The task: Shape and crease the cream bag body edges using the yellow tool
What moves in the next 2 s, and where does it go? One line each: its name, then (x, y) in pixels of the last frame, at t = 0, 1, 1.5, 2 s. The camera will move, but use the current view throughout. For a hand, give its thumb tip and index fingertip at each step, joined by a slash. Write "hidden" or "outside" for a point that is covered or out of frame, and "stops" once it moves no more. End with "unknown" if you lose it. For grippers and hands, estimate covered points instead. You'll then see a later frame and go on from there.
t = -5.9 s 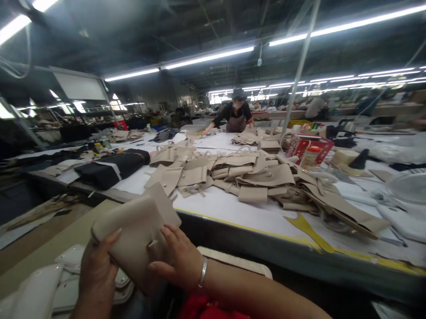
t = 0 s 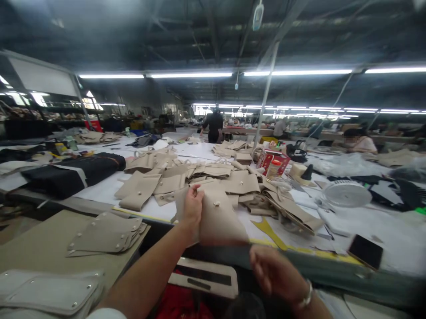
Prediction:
beige open-ended bag body: (216, 215) (273, 279) (238, 280) (223, 239)
left hand: (206, 189)/(202, 184) (223, 277)/(227, 247) (217, 260)/(221, 266) (203, 220)/(202, 224)

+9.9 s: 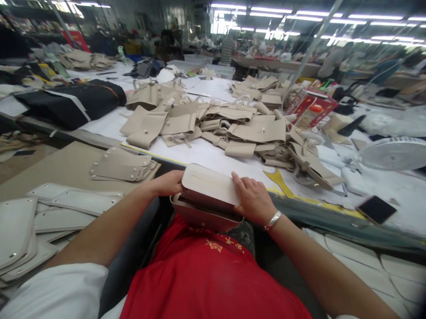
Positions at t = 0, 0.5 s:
cream oblong base panel: (210, 184) (199, 198)
left hand: (189, 189)/(198, 181) (175, 186)/(175, 180)
right hand: (234, 204)/(234, 174) (218, 209)/(210, 192)

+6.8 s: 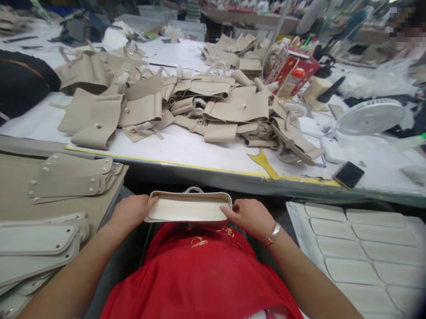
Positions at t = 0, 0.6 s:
left hand: (157, 200)/(146, 210) (146, 204)/(142, 211)

